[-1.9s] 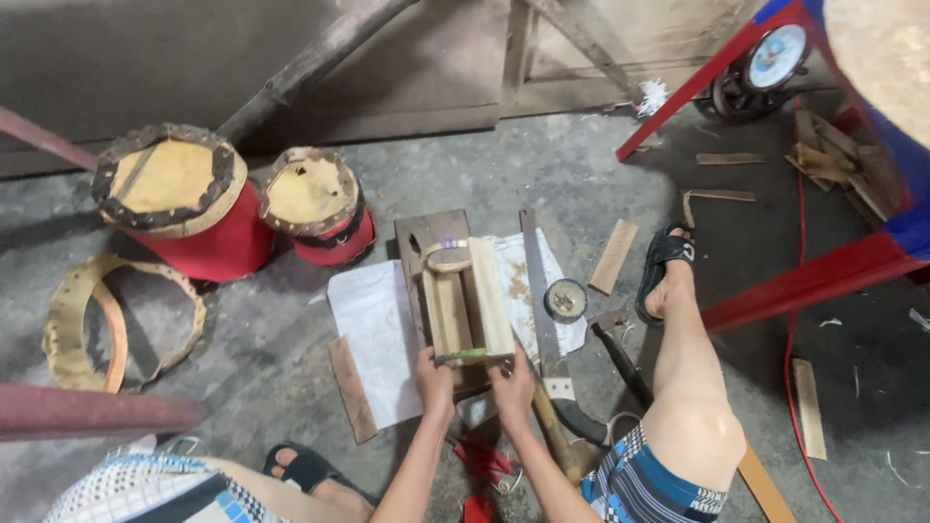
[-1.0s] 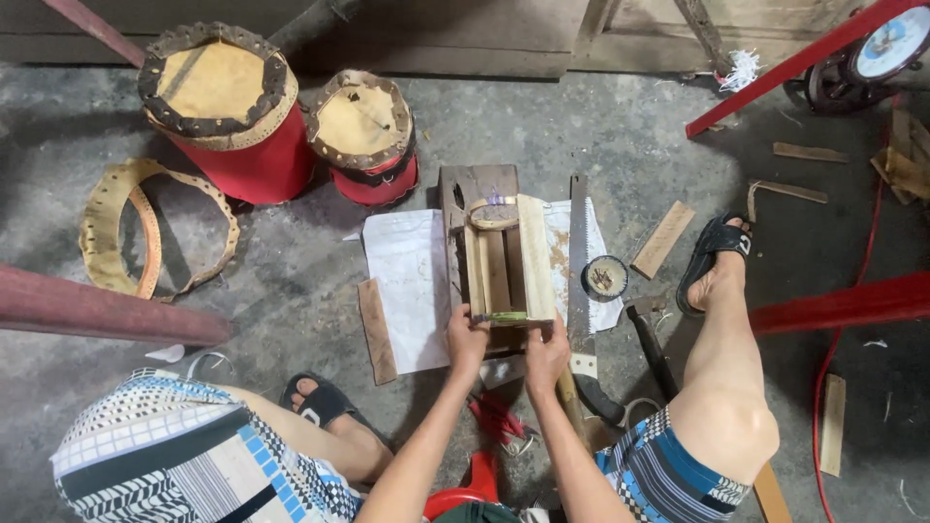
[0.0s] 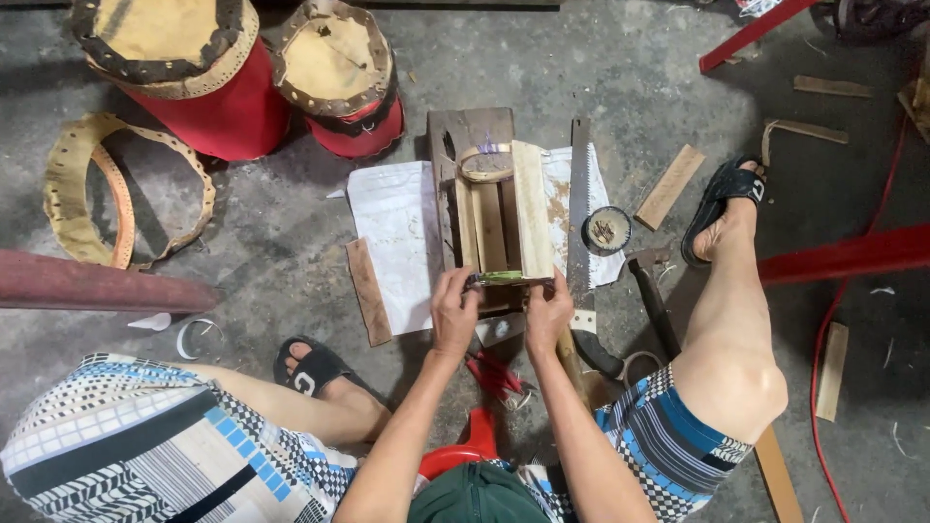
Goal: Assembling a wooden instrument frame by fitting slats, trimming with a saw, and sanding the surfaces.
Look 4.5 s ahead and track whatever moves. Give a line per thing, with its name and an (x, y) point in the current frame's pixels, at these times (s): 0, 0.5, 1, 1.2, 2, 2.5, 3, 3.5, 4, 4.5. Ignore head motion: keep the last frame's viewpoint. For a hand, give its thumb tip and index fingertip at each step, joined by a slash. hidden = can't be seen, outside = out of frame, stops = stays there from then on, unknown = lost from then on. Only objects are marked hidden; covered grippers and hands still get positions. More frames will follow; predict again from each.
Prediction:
left hand: (477, 291)/(473, 268) (456, 289)/(456, 281) (453, 291)/(445, 283) (458, 290)/(443, 280) (464, 295)/(447, 282) stops
right hand: (536, 278)/(548, 263) (521, 286)/(527, 261) (542, 298)/(546, 274) (582, 283)/(585, 274) (602, 240)/(609, 237) (602, 241)/(610, 242) (608, 239)/(613, 238) (586, 249)/(592, 244) (501, 300)/(504, 295) (491, 298)/(490, 301)

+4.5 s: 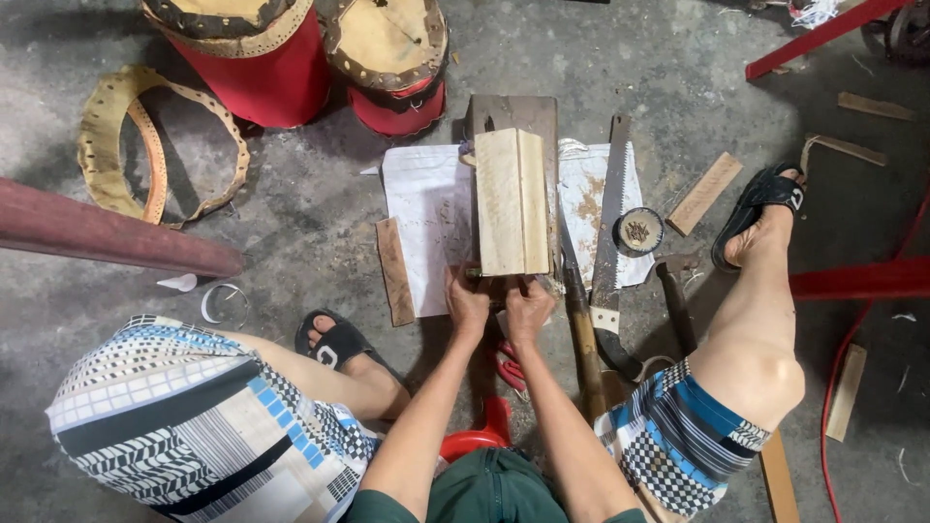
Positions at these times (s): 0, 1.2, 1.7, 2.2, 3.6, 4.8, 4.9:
left hand: (492, 274)/(479, 267) (497, 292)/(496, 284) (494, 293)/(495, 301) (497, 290)/(497, 292) stops
right hand: (516, 282)/(515, 285) (519, 284)/(515, 296) (516, 288)/(513, 298) (514, 291)/(514, 299) (511, 292)/(508, 288) (530, 346)/(533, 330) (522, 369)/(537, 327)

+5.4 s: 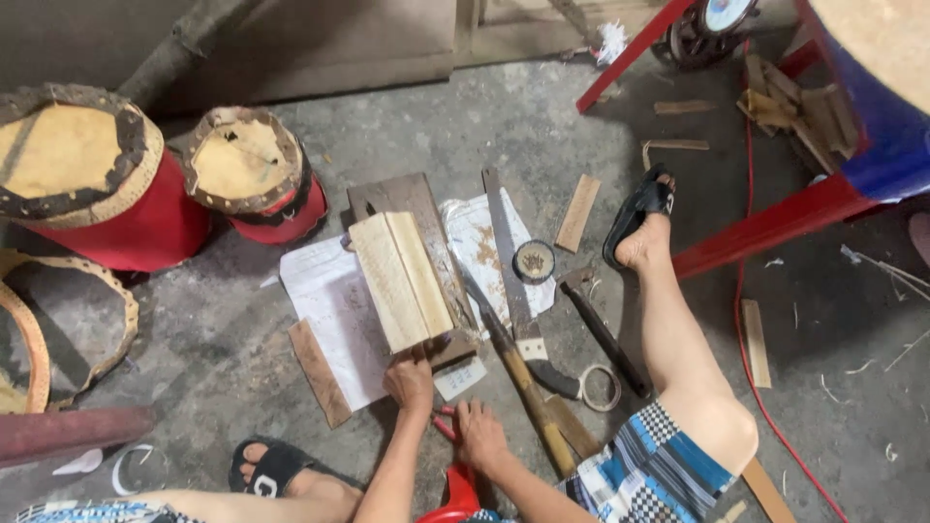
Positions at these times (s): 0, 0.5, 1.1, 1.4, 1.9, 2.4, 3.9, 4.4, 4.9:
red-handled pliers: (446, 420) (527, 374) (500, 379) (451, 374) (438, 364) (441, 365) (442, 369) (440, 368) (440, 361)
right hand: (469, 444)/(463, 414) (544, 393)/(547, 392) (500, 413)/(514, 390) (456, 401)/(471, 377) (435, 386)/(453, 365) (432, 386)/(458, 363) (434, 396)/(455, 368) (440, 397)/(455, 368) (436, 389)/(452, 360)

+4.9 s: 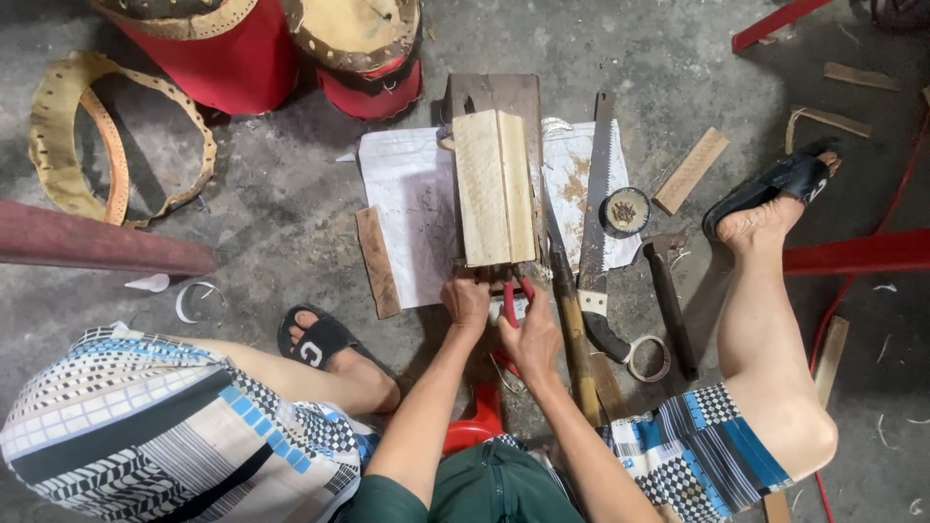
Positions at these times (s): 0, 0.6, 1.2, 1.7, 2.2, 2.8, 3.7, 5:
red-handled pliers: (516, 293) (519, 293) (513, 296) (517, 295) (523, 295) (508, 301) (537, 303) (520, 304)
left hand: (482, 276)/(480, 282) (486, 292)/(485, 291) (488, 302)/(490, 278) (484, 302)/(486, 288) (473, 277)/(451, 262) (468, 281)/(466, 266) (492, 261)/(484, 258) (470, 263)/(462, 260)
right hand: (498, 318)/(522, 295) (505, 323)/(527, 300) (504, 326)/(526, 301) (505, 322)/(524, 293) (514, 319)/(533, 292) (500, 329)/(519, 304) (524, 330)/(542, 309) (514, 335)/(532, 312)

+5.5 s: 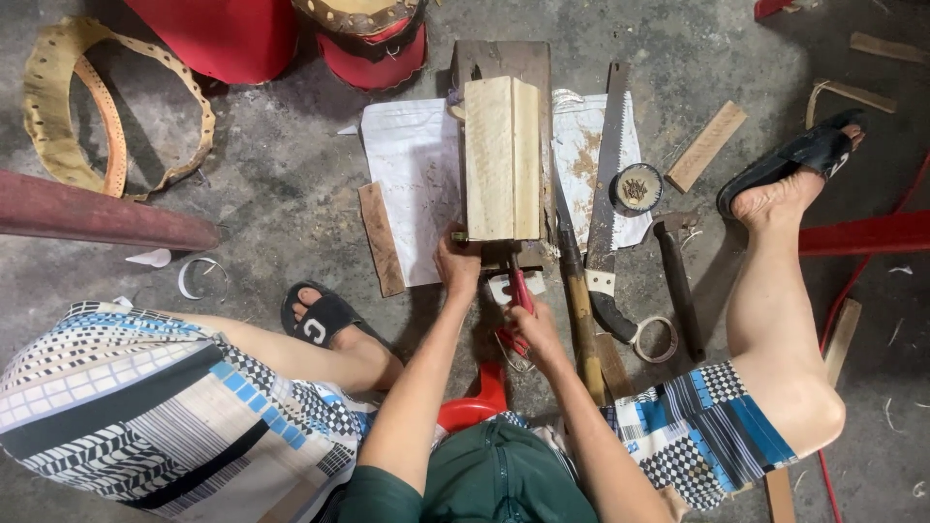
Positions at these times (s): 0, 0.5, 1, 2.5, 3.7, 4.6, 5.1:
red-handled pliers: (519, 288) (509, 305) (513, 305) (527, 299) (526, 285) stops
left hand: (470, 244)/(462, 236) (477, 242)/(471, 236) (480, 238)/(478, 238) (490, 237)/(492, 232) stops
right hand: (505, 314)/(502, 302) (504, 312)/(502, 299) (517, 304)/(510, 306) (509, 323)/(504, 311) (527, 314)/(548, 264) (514, 315)/(526, 283) (517, 325)/(534, 288)

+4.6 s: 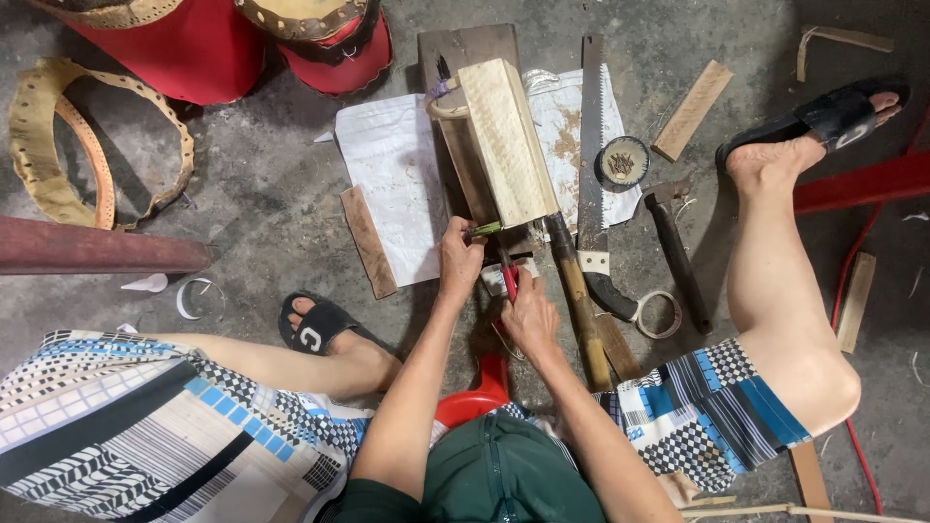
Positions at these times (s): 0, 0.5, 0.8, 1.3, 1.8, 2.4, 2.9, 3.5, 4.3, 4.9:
red-handled pliers: (510, 278) (512, 281) (517, 283) (513, 289) (506, 297) (520, 299) (514, 298) (515, 283) (500, 270) (504, 267)
left hand: (478, 232)/(474, 224) (476, 235)/(472, 226) (469, 237)/(469, 228) (467, 246)/(474, 238) (474, 239)/(479, 222) (484, 240)/(486, 221) (461, 238)/(471, 226) (469, 238)/(471, 237) (486, 243)/(458, 227) (471, 244)/(459, 234)
right hand: (506, 305)/(515, 273) (509, 316)/(524, 277) (505, 295)/(510, 310) (506, 286)/(511, 278) (518, 282)/(505, 285) (529, 288)/(504, 288) (506, 302)/(495, 294) (502, 307)/(514, 278) (497, 292)/(511, 253) (499, 283)/(515, 245)

